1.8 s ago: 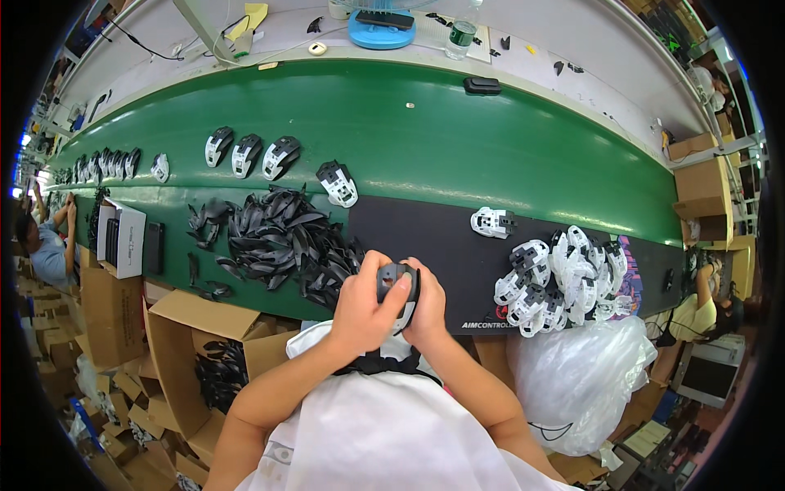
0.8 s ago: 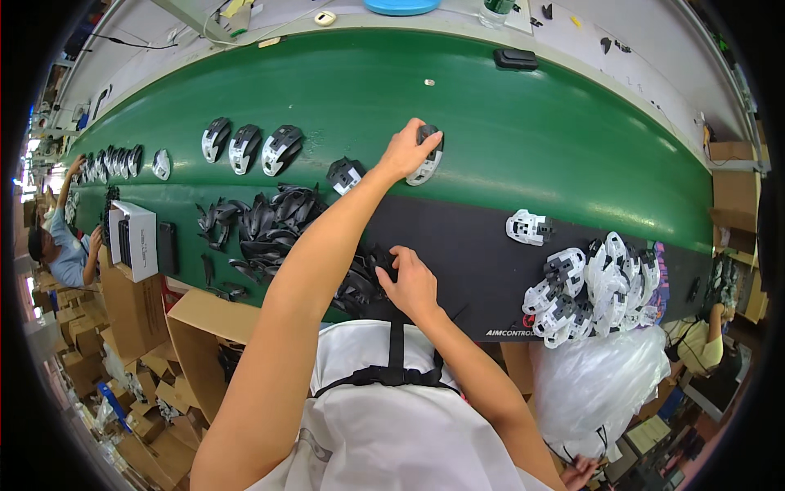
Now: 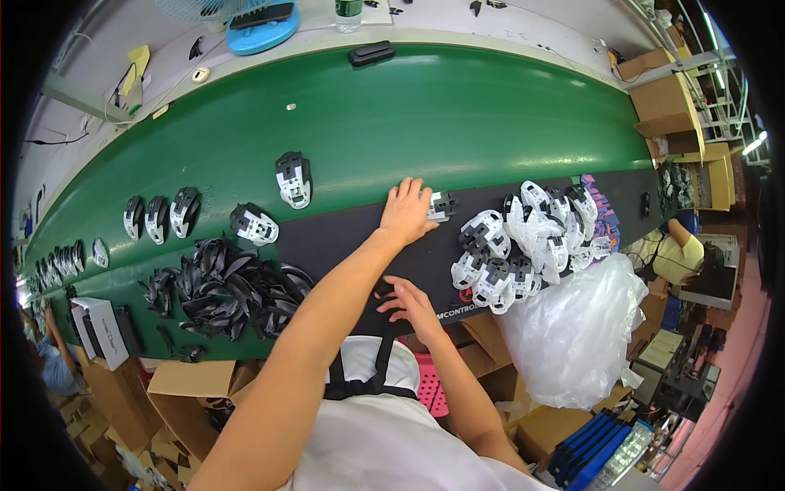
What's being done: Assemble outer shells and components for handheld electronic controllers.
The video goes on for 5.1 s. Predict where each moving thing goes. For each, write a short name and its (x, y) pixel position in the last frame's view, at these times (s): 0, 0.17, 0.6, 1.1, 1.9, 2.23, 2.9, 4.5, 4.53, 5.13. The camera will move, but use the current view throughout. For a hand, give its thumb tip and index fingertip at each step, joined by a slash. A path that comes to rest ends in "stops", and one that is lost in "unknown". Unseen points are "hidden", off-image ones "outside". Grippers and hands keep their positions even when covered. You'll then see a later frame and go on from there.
black and white mouse shell: (435, 206) (419, 214) (343, 310) (342, 314) (354, 336) (367, 332) (331, 279) (308, 190) stops
black and white mouse shell: (482, 228) (482, 228) (482, 228) (482, 228) (482, 228) (482, 228) (482, 228) (381, 266) (370, 272) (364, 318)
curved black plastic side piece: (384, 295) (403, 292) (389, 288) (390, 301) hidden hidden hidden hidden hidden hidden
left hand: (432, 225)/(428, 188) (415, 235)/(403, 197) (348, 329)/(345, 286) (326, 292)/(339, 286) (353, 310)/(357, 313) (380, 334)/(361, 329) (312, 248)/(325, 251) (374, 283)/(383, 247) (364, 290)/(376, 255) (335, 331)/(378, 311)
right hand: (392, 291)/(389, 277) (395, 294)/(398, 286) (391, 296)/(411, 283) (381, 287)/(386, 263) (381, 300)/(368, 297) (370, 300)/(357, 308) (358, 255)/(336, 251) (380, 310)/(381, 306) (381, 309)/(381, 305) (378, 285)/(362, 284)

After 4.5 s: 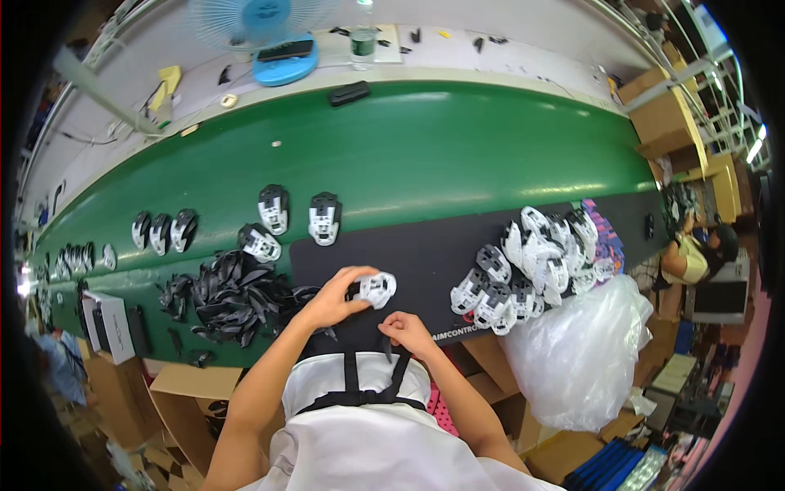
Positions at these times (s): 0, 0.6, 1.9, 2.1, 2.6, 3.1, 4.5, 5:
black and white mouse shell: (372, 290) (360, 334) (342, 365) (342, 366) (343, 366) (332, 319) (309, 317) (326, 263)
left hand: (366, 306)/(378, 275) (337, 342)/(377, 322) (350, 343)/(338, 336) (349, 335)/(342, 332) (362, 341)/(349, 338) (329, 279)/(335, 279) (322, 279)/(325, 274) (311, 248)/(317, 248)
right hand: (383, 328)/(384, 325) (379, 301)/(364, 301) (371, 319)/(354, 333) (376, 313)/(359, 331) (384, 327)/(364, 335) (357, 304)/(347, 299) (350, 314)/(333, 282) (349, 268)/(342, 244)

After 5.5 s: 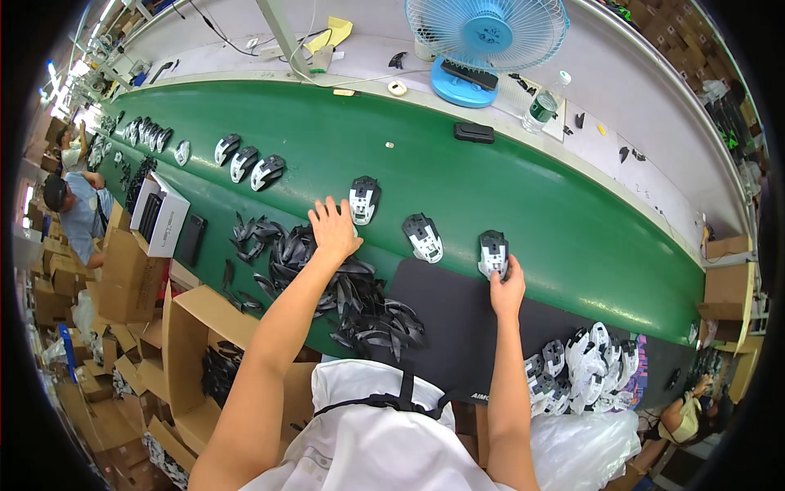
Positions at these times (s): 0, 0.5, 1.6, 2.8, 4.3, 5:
black and white mouse shell: (423, 238) (420, 219) (383, 182) stops
black and white mouse shell: (493, 254) (428, 251) stops
black and white mouse shell: (336, 223) (328, 224) (294, 175) stops
black and white mouse shell: (534, 367) (534, 367) (510, 356) (405, 338) (459, 322) (444, 317)
curved black plastic side piece: hidden hidden (439, 338) hidden (468, 340) (468, 340)
left hand: (356, 236)/(340, 199) (342, 236)/(333, 198) (442, 343)/(447, 333) (391, 347)/(419, 315) (465, 323)/(474, 293) (507, 397)/(515, 382)
right hand: (493, 273)/(511, 254) (408, 259)/(412, 242) (498, 368)/(520, 360) (491, 356)/(512, 344) (505, 335)/(508, 323) (487, 413)/(489, 399)

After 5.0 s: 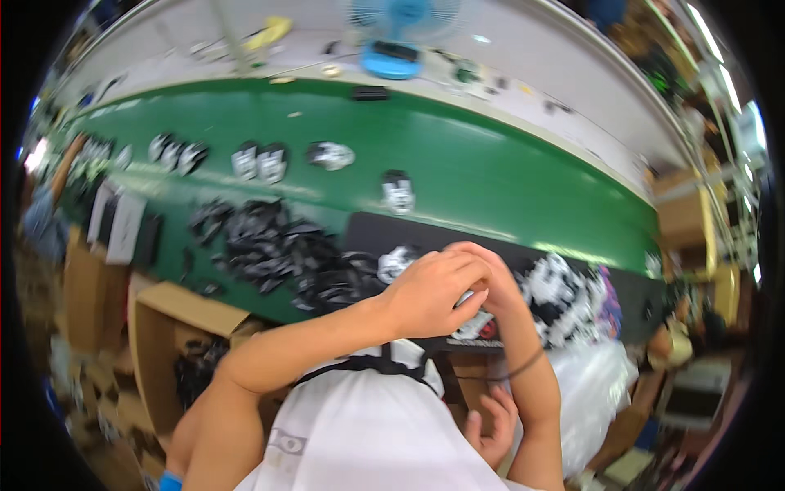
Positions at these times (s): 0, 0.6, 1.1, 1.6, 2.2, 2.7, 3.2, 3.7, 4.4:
small black camera with strap: hidden hidden hidden hidden (357, 331) (370, 303) (375, 298) (382, 308) (362, 298)
left hand: (474, 299)/(477, 281) (172, 438)/(255, 477) (357, 310)/(369, 302) (412, 279)/(410, 270) (444, 413)/(452, 396) (322, 308)/(334, 296) (370, 311)/(387, 266) (354, 335)/(382, 267) (358, 338)/(381, 276)
right hand: (462, 336)/(460, 322) (361, 397)/(329, 360) (340, 358)/(325, 340) (369, 365)/(352, 346) (357, 351)/(328, 321) (384, 313)/(381, 292) (410, 297)/(385, 312) (372, 331)/(388, 285) (377, 325)/(394, 278)

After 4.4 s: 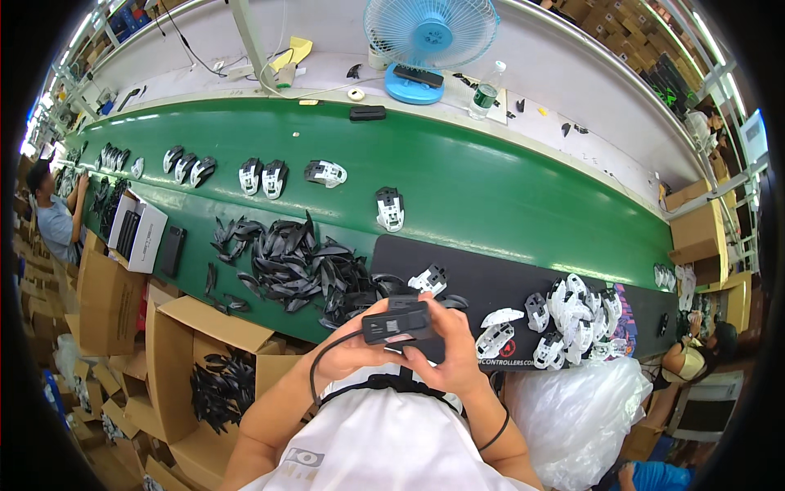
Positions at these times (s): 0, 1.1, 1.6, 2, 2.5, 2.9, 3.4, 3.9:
small black camera with strap: (397, 323) (401, 311) (396, 274) (446, 205) (429, 203) (388, 267) (370, 273) (393, 294)
left hand: (394, 360)/(415, 302) (385, 338)/(395, 321) (386, 299)/(416, 263) (425, 225)/(479, 194) (439, 89)/(397, 5) (294, 25)/(322, 18) (437, 128)/(434, 107) (362, 95)/(369, 103)
right hand: (409, 348)/(428, 304) (389, 319)/(400, 303) (437, 289)/(446, 233) (451, 244)/(458, 193) (415, 196)/(428, 173) (369, 260)/(371, 239) (349, 276)/(365, 266) (377, 297)/(388, 279)

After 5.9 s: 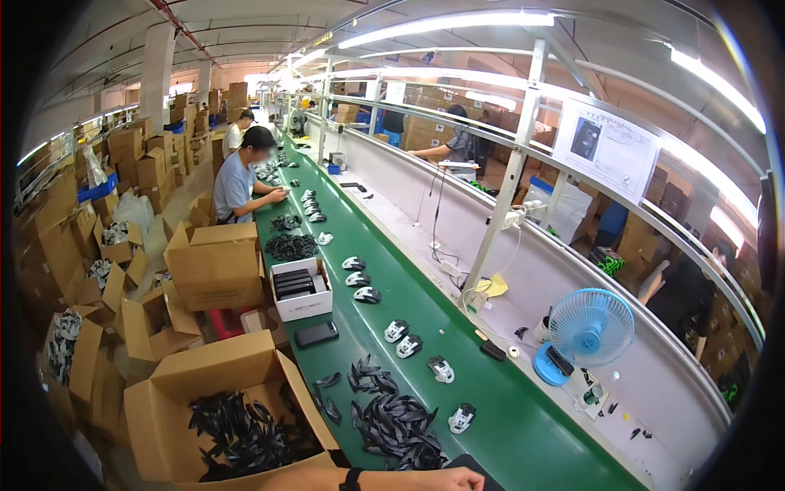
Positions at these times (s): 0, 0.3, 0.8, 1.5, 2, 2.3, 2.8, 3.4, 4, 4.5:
small black camera with strap: hidden (513, 475) (508, 475) (501, 474) (504, 478) (507, 489) (526, 490) (545, 483) (564, 474) (574, 460)
left hand: outside (489, 481)/(499, 464) outside/(505, 480) (512, 489)/(508, 466) (516, 477)/(506, 467) outside/(525, 478) outside/(524, 488) outside/(550, 486) (574, 468)/(564, 458) (579, 454)/(568, 459)
right hand: outside outside outside/(493, 490) outside outside outside outside outside/(558, 483) outside/(569, 477) (597, 449)/(628, 432)

